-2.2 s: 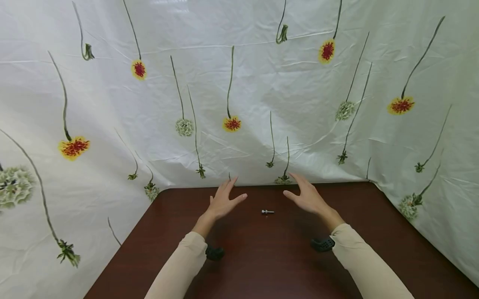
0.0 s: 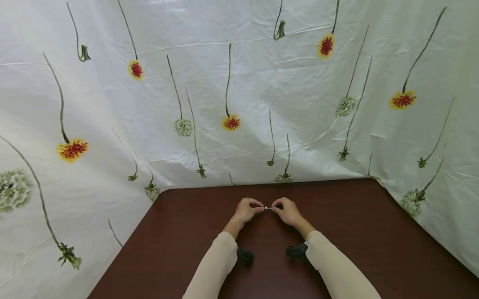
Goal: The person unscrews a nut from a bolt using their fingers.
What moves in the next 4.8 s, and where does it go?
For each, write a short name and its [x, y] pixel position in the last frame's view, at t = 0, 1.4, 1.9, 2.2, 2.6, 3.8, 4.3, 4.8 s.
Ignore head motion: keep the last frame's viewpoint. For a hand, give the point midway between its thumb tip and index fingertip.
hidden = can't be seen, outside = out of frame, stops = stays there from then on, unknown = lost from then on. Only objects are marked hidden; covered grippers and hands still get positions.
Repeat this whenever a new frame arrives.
silver metal bolt: [268, 208] [270, 189] [271, 183] [272, 183] [271, 182] stops
small silver nut: [266, 208] [268, 189] [268, 183] stops
left hand: [255, 207] [257, 188] [257, 183] stops
right hand: [263, 208] [265, 187] [264, 181] [260, 181] stops

